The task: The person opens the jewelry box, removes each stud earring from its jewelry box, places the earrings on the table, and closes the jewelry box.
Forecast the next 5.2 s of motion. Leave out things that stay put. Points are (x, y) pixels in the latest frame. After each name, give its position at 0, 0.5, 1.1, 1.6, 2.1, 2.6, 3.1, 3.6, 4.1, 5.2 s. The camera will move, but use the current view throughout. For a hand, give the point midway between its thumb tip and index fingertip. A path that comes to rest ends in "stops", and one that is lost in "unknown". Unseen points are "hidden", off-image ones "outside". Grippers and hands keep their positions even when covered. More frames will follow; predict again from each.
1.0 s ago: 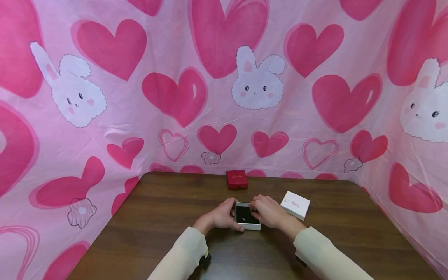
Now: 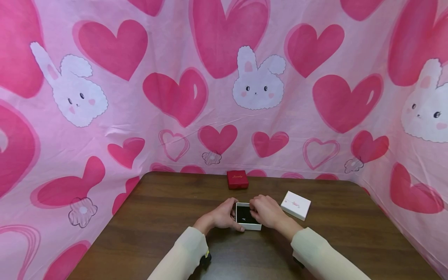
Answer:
right hand: (252, 215) (253, 215) (253, 215) (253, 214) (254, 214) (254, 214) (253, 215) (252, 218) (252, 221) (254, 224)

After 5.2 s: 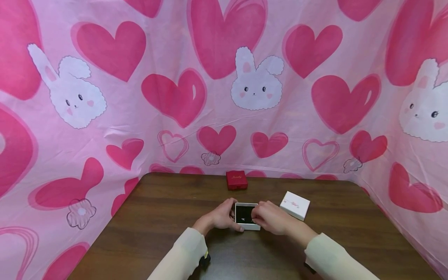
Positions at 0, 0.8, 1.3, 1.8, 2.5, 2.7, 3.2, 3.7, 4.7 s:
small silver stud earring: hidden (252, 218) (250, 224) (250, 232) (249, 241) (250, 244) (252, 248) stops
right hand: (254, 224) (253, 225) (252, 231) (252, 237) (251, 248) (252, 250) (253, 252) (251, 247) (252, 225)

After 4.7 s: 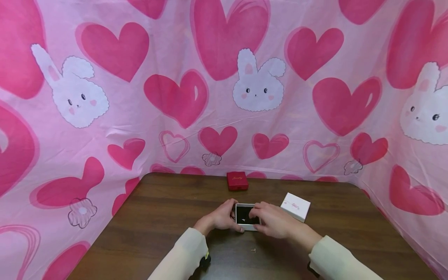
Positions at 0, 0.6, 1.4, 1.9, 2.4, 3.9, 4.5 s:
right hand: (252, 225) (251, 220) (246, 220) stops

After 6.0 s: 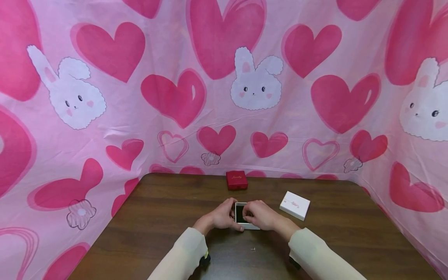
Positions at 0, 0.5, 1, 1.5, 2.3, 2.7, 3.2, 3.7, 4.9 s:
small silver stud earring: (244, 217) (245, 216) (248, 215) (252, 215) (257, 216) (258, 217) (261, 219) (261, 223) (255, 238)
right hand: (244, 221) (246, 221) (250, 220) (253, 220) (257, 220) (258, 222) (262, 223) (261, 227) (258, 244)

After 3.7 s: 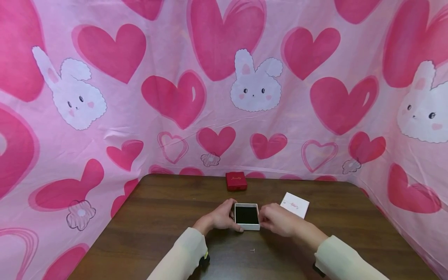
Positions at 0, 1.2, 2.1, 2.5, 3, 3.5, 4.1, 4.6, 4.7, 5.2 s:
small silver stud earring: (261, 223) (255, 239) (254, 246) stops
right hand: (261, 228) (258, 244) (256, 251) (256, 252) (256, 246) (256, 236) (260, 230) (261, 221) (261, 220) (267, 216)

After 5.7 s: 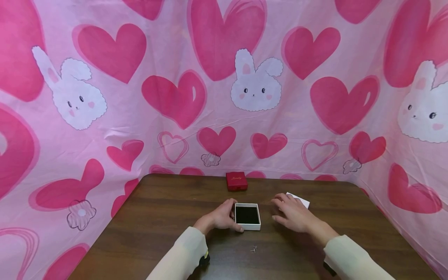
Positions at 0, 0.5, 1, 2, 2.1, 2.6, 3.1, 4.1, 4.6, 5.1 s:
white jewelry box lid: (295, 205) (295, 205) (295, 205) (294, 206) (294, 207) (294, 206) (293, 206) (290, 206) (286, 206) (284, 206)
right hand: (273, 212) (280, 210) (286, 209) (296, 211) (296, 211) (296, 212) (295, 212) (293, 211) (290, 211) (287, 212)

